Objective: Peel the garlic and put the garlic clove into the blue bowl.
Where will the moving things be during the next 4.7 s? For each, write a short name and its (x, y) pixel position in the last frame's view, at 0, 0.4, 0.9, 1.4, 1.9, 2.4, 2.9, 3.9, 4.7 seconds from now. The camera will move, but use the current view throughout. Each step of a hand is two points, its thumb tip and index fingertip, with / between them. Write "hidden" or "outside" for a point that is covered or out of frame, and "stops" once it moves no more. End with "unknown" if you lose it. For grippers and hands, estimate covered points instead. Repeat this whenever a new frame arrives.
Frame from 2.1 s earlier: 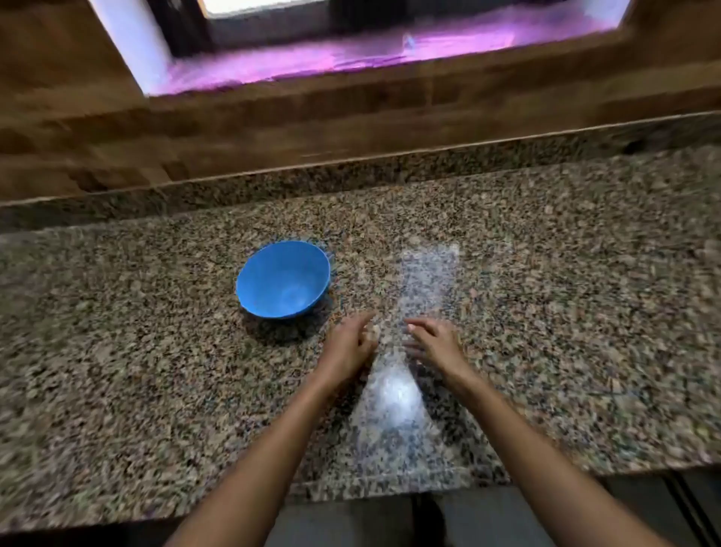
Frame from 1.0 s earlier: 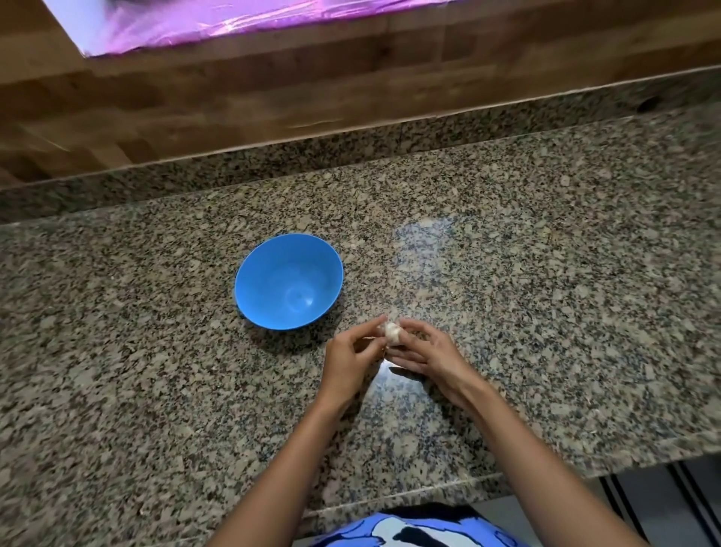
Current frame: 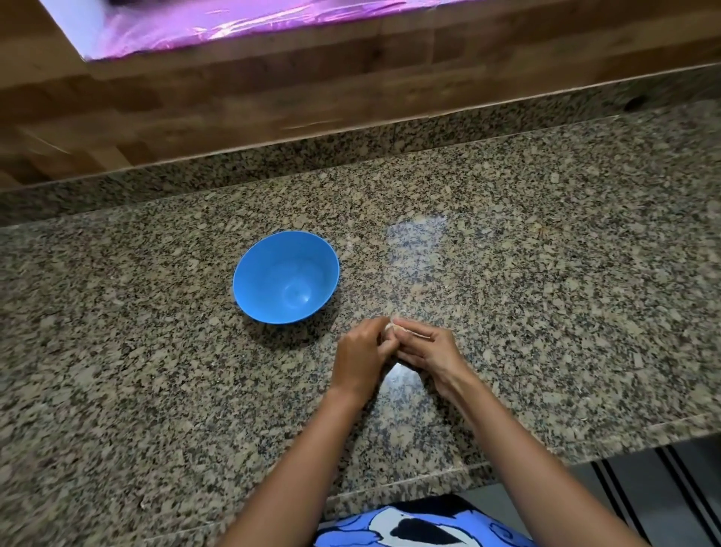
white garlic bulb: (390, 329) (410, 321) (417, 320) stops
garlic clove: hidden (363, 332) hidden hidden hidden (377, 374) (372, 370) (376, 362) (377, 367)
left hand: (394, 333)/(389, 331) (367, 330)/(361, 319) (369, 362)/(365, 362) (374, 378)/(368, 377) (373, 368)/(366, 365) (369, 376)/(375, 370) (353, 371)/(362, 361) (370, 361)/(376, 379) (366, 362)/(378, 375)
right hand: (394, 331)/(391, 318) (405, 324)/(411, 306) (383, 354)/(382, 345) (383, 378)/(390, 378) (383, 376)/(393, 377) (375, 369)/(369, 365) (380, 367)/(376, 376) (382, 356)/(376, 353) (385, 365)/(380, 364)

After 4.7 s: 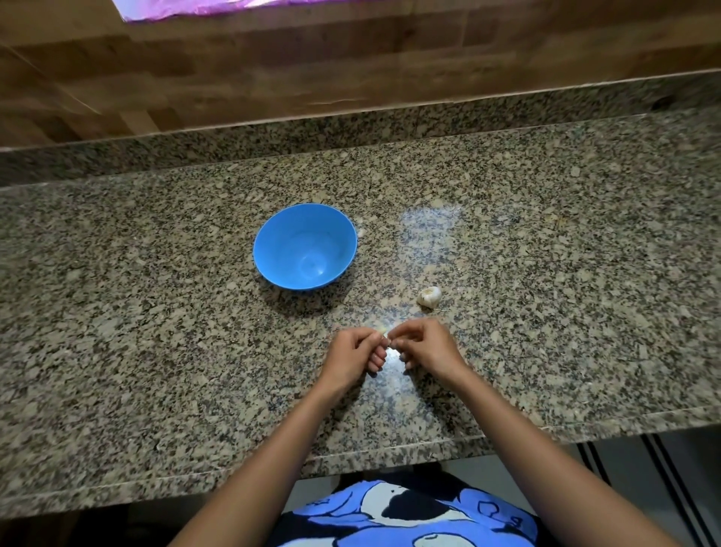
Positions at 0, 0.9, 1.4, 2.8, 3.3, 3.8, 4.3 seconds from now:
garlic clove: (386, 338) (383, 329) hidden (380, 333) (372, 334) (377, 335) (380, 339)
left hand: (377, 333)/(388, 346) (383, 335)/(382, 323) (392, 330)/(387, 322) (371, 335)/(378, 326) (372, 339)/(369, 327) (378, 340)/(375, 330) (381, 342)/(376, 332)
right hand: (395, 338)/(389, 337) (389, 334)/(383, 329) (386, 329)/(384, 327) (383, 341)/(374, 341) (390, 334)/(385, 331) (378, 335)/(379, 323) (378, 336)/(379, 331)

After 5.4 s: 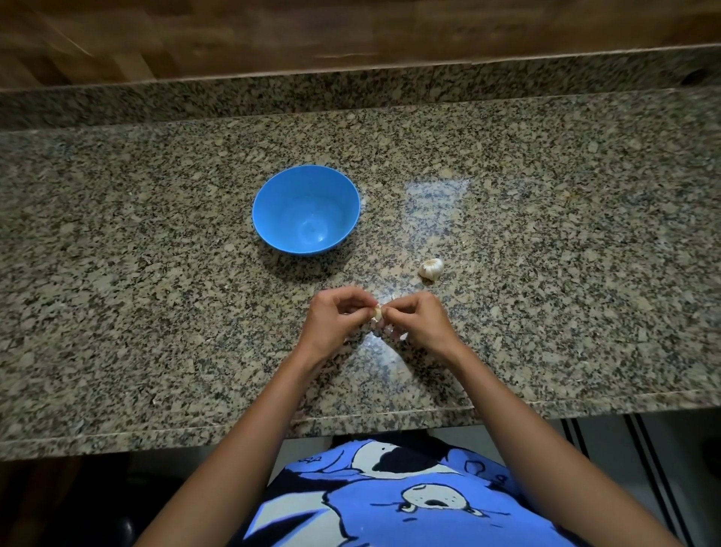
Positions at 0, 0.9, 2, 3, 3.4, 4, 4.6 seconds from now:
left hand: (375, 314)/(377, 303) (379, 309)/(376, 296) (379, 303)/(371, 320) (375, 309)/(375, 295) (379, 316)/(376, 288) (379, 322)/(381, 304) (377, 320)/(375, 309)
right hand: (381, 313)/(377, 320) (378, 305)/(375, 303) (383, 311)/(376, 303) (391, 301)/(382, 309) (380, 308)/(378, 298) (381, 320)/(377, 315) (382, 318)/(379, 312)

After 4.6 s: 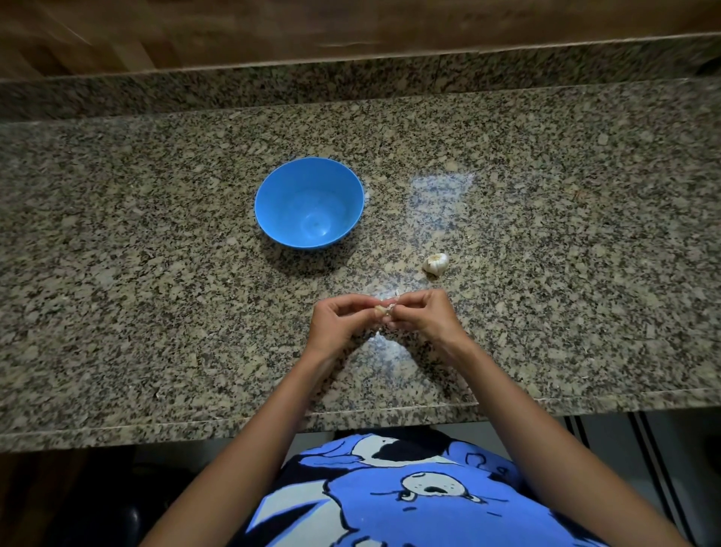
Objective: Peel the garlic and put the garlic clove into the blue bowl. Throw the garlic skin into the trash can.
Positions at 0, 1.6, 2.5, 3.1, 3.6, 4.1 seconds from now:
garlic clove: (381, 310) (312, 290) stops
papery garlic skin: (392, 307) (457, 307) (155, 505) outside outside hidden
left hand: (381, 315)/(378, 304) (389, 334)/(413, 310) outside outside outside outside
right hand: (386, 313)/(383, 308) (441, 308)/(440, 307) (154, 503)/(154, 500) unknown

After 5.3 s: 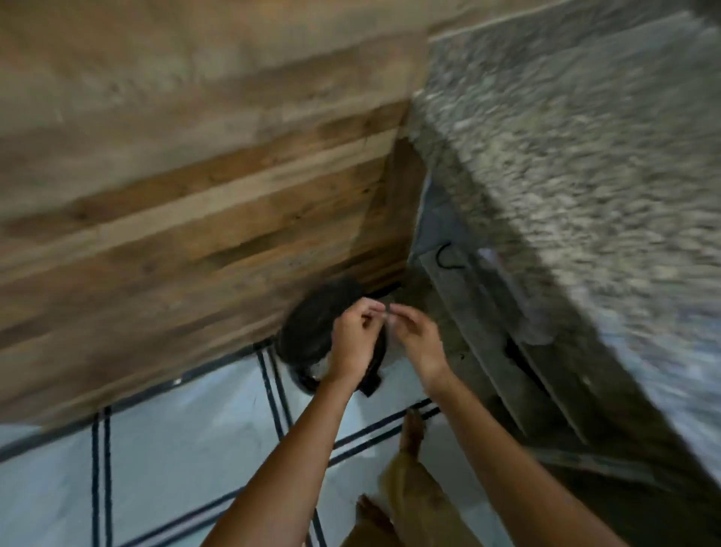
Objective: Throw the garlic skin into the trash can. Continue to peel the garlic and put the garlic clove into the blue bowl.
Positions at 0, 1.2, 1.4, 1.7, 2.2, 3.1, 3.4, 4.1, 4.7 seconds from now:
left hand: (381, 317)/(386, 311) outside outside outside outside outside outside outside outside
right hand: (390, 318)/(385, 308) outside outside outside outside outside outside outside outside

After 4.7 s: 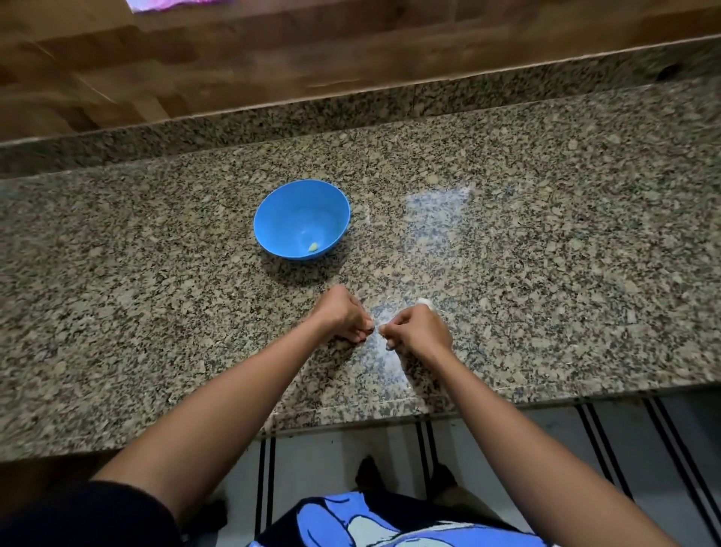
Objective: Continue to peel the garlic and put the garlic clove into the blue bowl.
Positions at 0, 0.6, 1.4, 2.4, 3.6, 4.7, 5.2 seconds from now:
garlic clove: hidden (376, 321) (379, 327) (352, 306) (367, 320) stops
left hand: (369, 325)/(368, 325) (371, 317)/(376, 325) (373, 321)/(377, 323) (350, 310)/(350, 300) (364, 324)/(365, 315) (373, 323)/(373, 317) (371, 328)/(374, 313)
right hand: (380, 322)/(388, 332) (380, 327)/(377, 318) (385, 330)/(379, 337) (397, 326)/(389, 340) (370, 321)/(369, 314) (367, 324)/(371, 326) (375, 318)/(373, 319)

